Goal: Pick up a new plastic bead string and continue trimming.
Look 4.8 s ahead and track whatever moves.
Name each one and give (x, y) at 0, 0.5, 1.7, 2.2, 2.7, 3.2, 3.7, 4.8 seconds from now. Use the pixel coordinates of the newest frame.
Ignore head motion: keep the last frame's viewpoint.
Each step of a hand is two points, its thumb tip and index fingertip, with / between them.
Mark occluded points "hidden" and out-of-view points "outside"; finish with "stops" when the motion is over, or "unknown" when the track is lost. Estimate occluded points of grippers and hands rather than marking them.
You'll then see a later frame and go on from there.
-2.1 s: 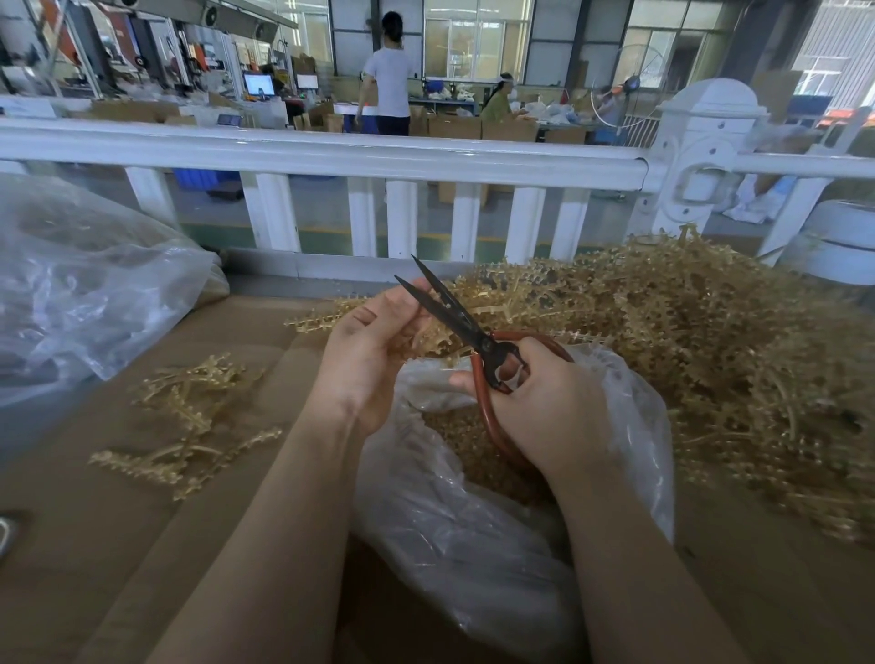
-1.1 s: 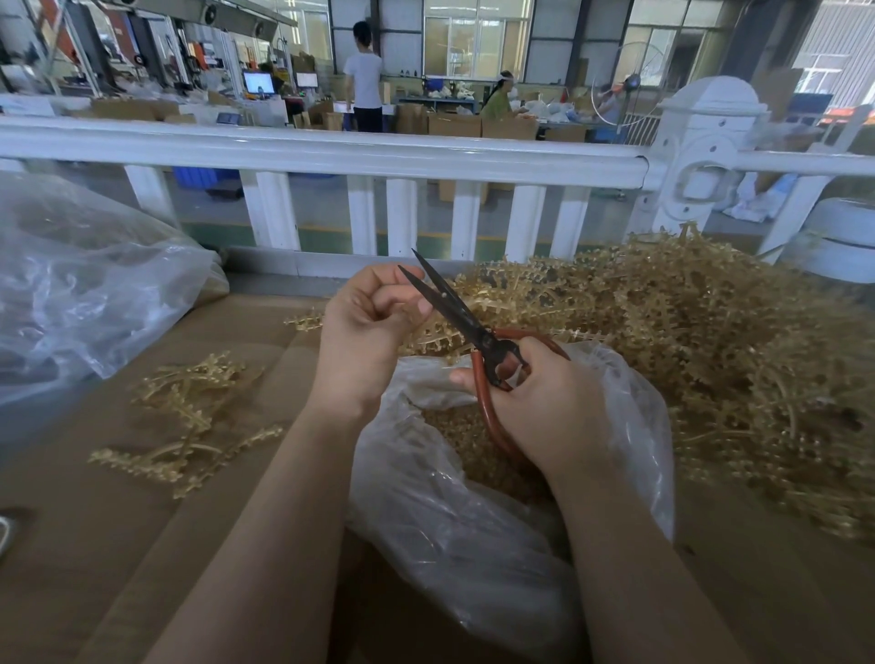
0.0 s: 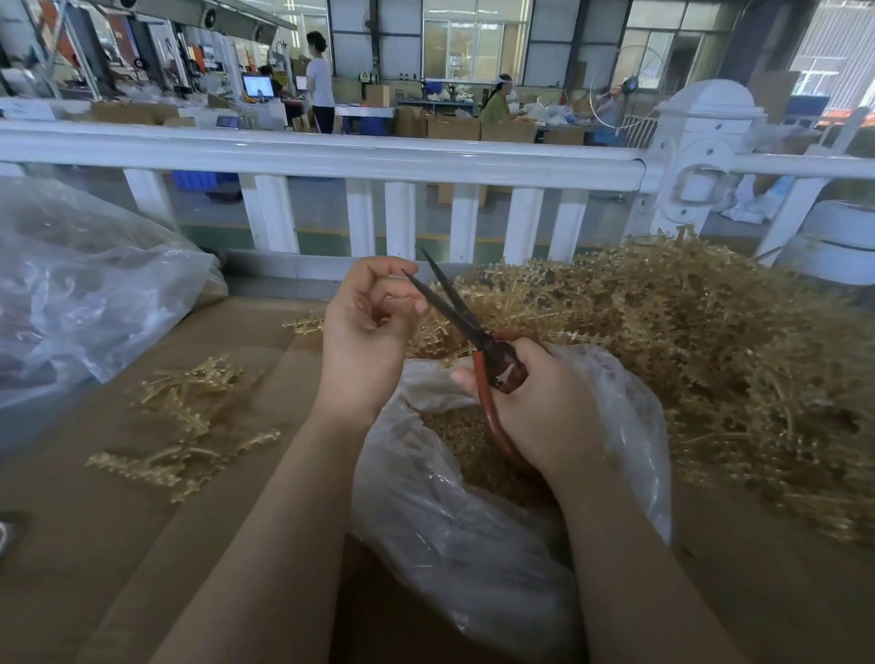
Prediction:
red-handled scissors: (488, 346) (487, 347) (512, 329) (535, 317) (532, 316) (539, 314) (536, 317) (507, 329)
gold plastic bead sprig: (432, 315) (436, 315) (461, 320) (479, 330) (465, 326) (443, 320) (443, 312) (414, 306)
left hand: (422, 302)/(415, 275) (429, 301)/(414, 267) (443, 313)/(430, 287) (487, 315)/(483, 316) (490, 366)/(476, 351) (470, 331)/(460, 328) (480, 324)/(476, 330) (451, 324)/(445, 319)
right hand: (452, 370)/(481, 364) (451, 371)/(487, 375) (471, 342)/(483, 371) (486, 340)/(491, 343) (482, 342)/(488, 350) (494, 330)/(497, 343) (487, 338)/(489, 338) (470, 350)/(486, 358)

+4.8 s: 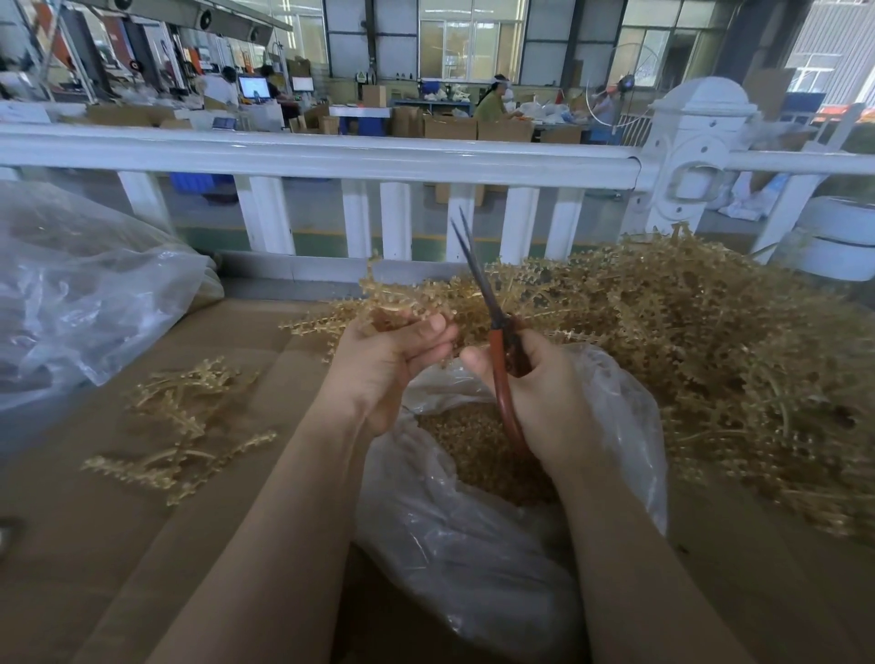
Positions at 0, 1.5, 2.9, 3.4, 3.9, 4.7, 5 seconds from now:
red-handled scissors: (500, 330) (475, 353) (475, 355) (476, 351) (477, 352) (482, 347) (473, 350)
gold plastic bead sprig: (407, 308) (379, 298) (396, 299) (403, 299) (400, 297) (417, 301) (417, 303)
left hand: (445, 326)/(439, 321) (419, 317)/(418, 308) (424, 332)/(424, 329) (437, 331)/(433, 330) (421, 315)/(415, 320) (437, 325)/(437, 337) (431, 321)/(435, 327)
right hand: (463, 352)/(481, 360) (441, 380)/(487, 390) (438, 379)/(479, 376) (443, 377)/(482, 377) (446, 379)/(482, 383) (447, 369)/(484, 377) (444, 373)/(474, 393)

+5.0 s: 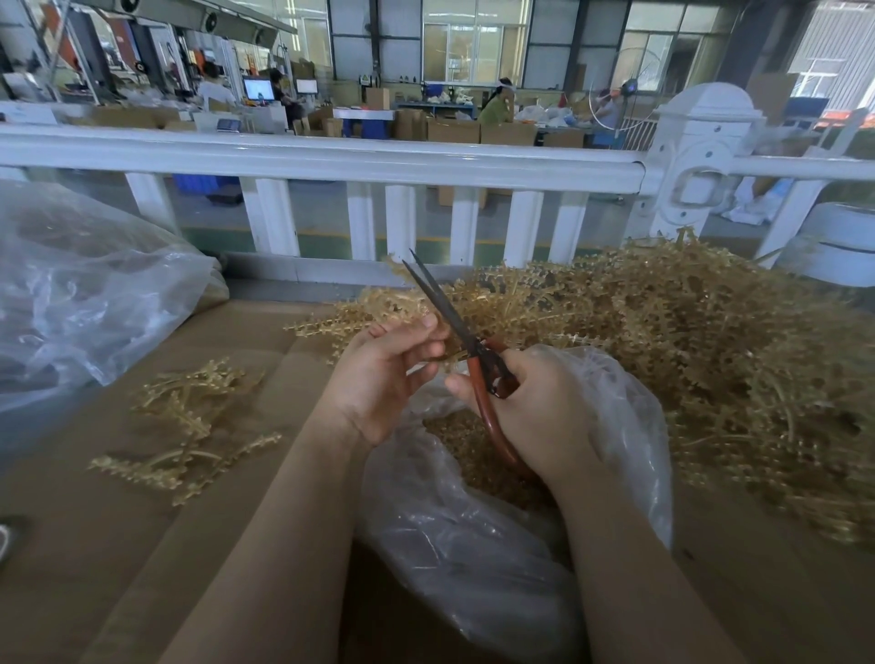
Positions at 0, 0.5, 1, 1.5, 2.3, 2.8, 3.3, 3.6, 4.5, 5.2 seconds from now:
red-handled scissors: (480, 353) (518, 328) (524, 324) (515, 332) (488, 348) stops
gold plastic bead sprig: (424, 305) (450, 328) (465, 325) (467, 333) (441, 320) (442, 321) (448, 325) (441, 330) (437, 334) (440, 339)
left hand: (438, 324)/(441, 330) (485, 359)/(473, 367) (452, 329)/(446, 308) (474, 333)/(476, 334) (434, 303)/(441, 314) (438, 305)/(450, 317) (449, 314)/(457, 326) (437, 314)/(450, 302) (417, 301)/(432, 304) (432, 307)/(447, 304)
right hand: (451, 376)/(479, 396) (476, 341)/(484, 368) (484, 348)/(492, 349) (477, 354)/(479, 365) (448, 375)/(486, 368) (447, 377)/(482, 369) (450, 373)/(487, 366) (449, 376)/(485, 375) (448, 381)/(486, 379) (457, 373)/(494, 387)

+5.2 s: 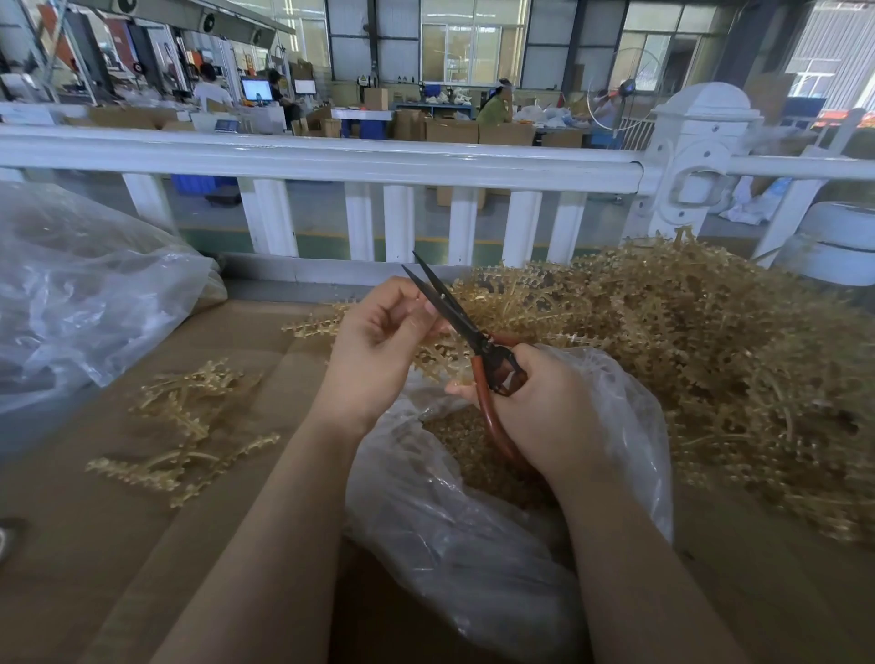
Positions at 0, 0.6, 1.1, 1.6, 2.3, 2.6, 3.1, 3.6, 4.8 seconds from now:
red-handled scissors: (487, 350) (485, 349) (506, 332) (545, 319) (542, 319) (554, 314) (476, 356) (480, 350) (486, 347)
gold plastic bead sprig: (439, 340) (433, 337) (458, 356) (478, 361) (483, 370) (448, 319) (427, 296) (414, 287) (416, 289)
left hand: (431, 307)/(446, 304) (413, 298)/(424, 301) (461, 313)/(463, 319) (463, 328)/(476, 333) (492, 363)/(491, 369) (429, 295)/(436, 310) (420, 311)/(430, 310) (418, 302)/(428, 294) (425, 304)/(437, 294)
right hand: (456, 373)/(493, 387) (453, 382)/(478, 385) (470, 359)/(475, 369) (495, 342)/(505, 356) (486, 339)/(507, 364) (516, 331)/(510, 348) (435, 384)/(470, 387) (444, 379)/(483, 372) (450, 374)/(493, 376)

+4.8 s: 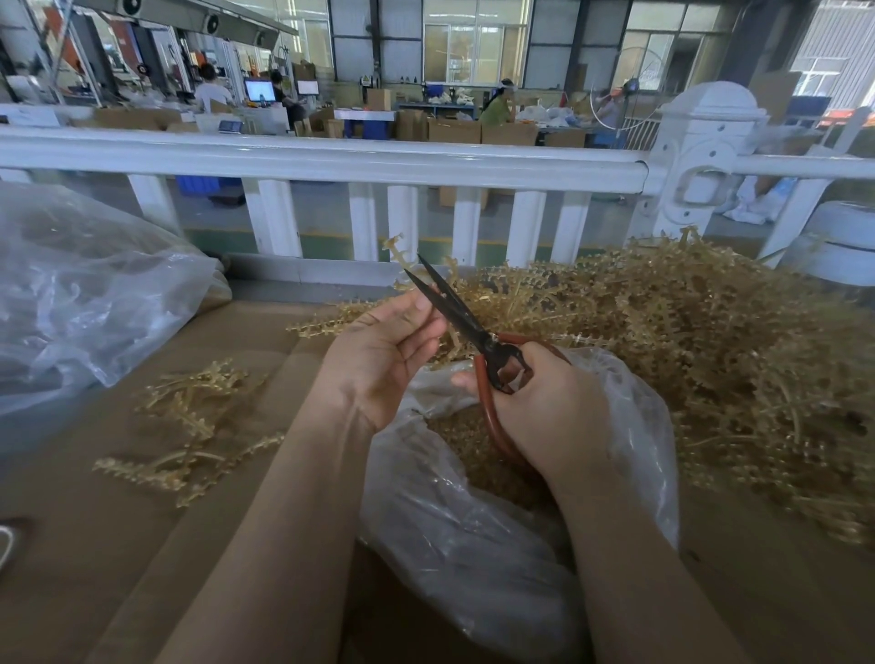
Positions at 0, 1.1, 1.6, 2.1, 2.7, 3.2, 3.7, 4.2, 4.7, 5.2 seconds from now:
red-handled scissors: (489, 348) (495, 342) (494, 344) (497, 345) (517, 329) (482, 355) stops
gold plastic bead sprig: (420, 290) (446, 301) (444, 301) (452, 316) (469, 347) (419, 311) (420, 312) (426, 308) stops
left hand: (429, 305)/(441, 295) (444, 315)/(457, 305) (443, 316)/(455, 306) (445, 322)/(451, 320) (475, 349)/(475, 345) (406, 310)/(417, 314) (412, 312)/(427, 315) (426, 313)/(440, 310) (427, 309)/(435, 302) (428, 306)/(439, 299)
right hand: (454, 376)/(497, 377) (461, 368)/(509, 372) (458, 369)/(506, 380) (463, 364)/(503, 385) (482, 353)/(488, 370) (451, 379)/(486, 397) (459, 371)/(498, 392) (457, 374)/(498, 390) (455, 376)/(500, 394) (451, 378)/(494, 390)

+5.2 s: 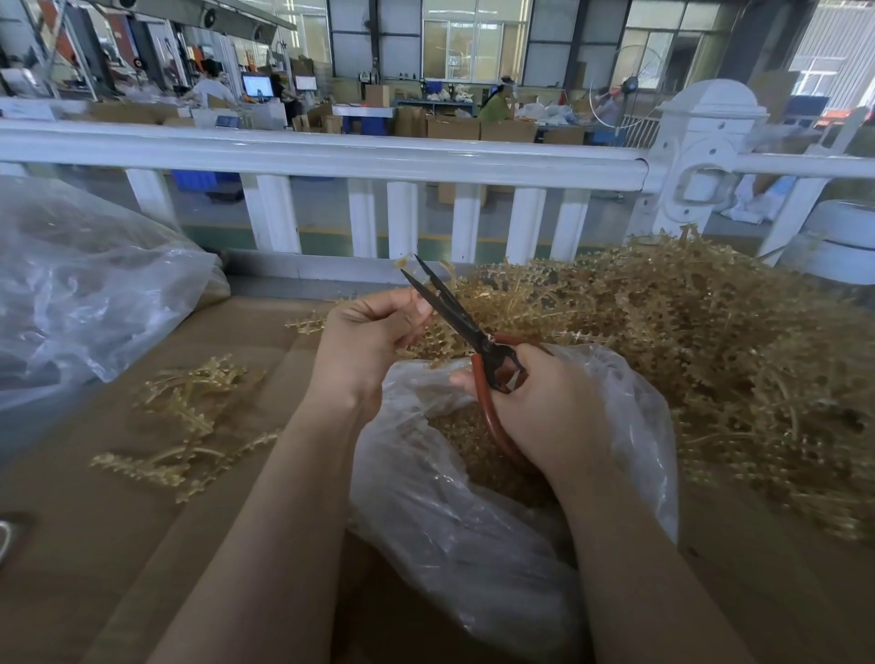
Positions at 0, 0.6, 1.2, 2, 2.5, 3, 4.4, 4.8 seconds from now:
red-handled scissors: (487, 349) (492, 343) (492, 341) (503, 333) (527, 322) (503, 335) (488, 346) (491, 345)
gold plastic bead sprig: (427, 303) (440, 305) (441, 302) (447, 313) (475, 338) (451, 321) stops
left hand: (429, 302)/(440, 295) (437, 307)/(449, 299) (435, 304)/(443, 298) (434, 321)/(441, 320) (473, 341)/(473, 334) (438, 317)/(443, 316) (435, 318)/(449, 320) (430, 314)/(442, 309)
right hand: (451, 374)/(494, 386) (456, 368)/(503, 375) (461, 360)/(512, 383) (474, 349)/(498, 387) (496, 341)/(503, 362) (466, 353)/(500, 361) (450, 370)/(509, 368) (453, 373)/(516, 375)

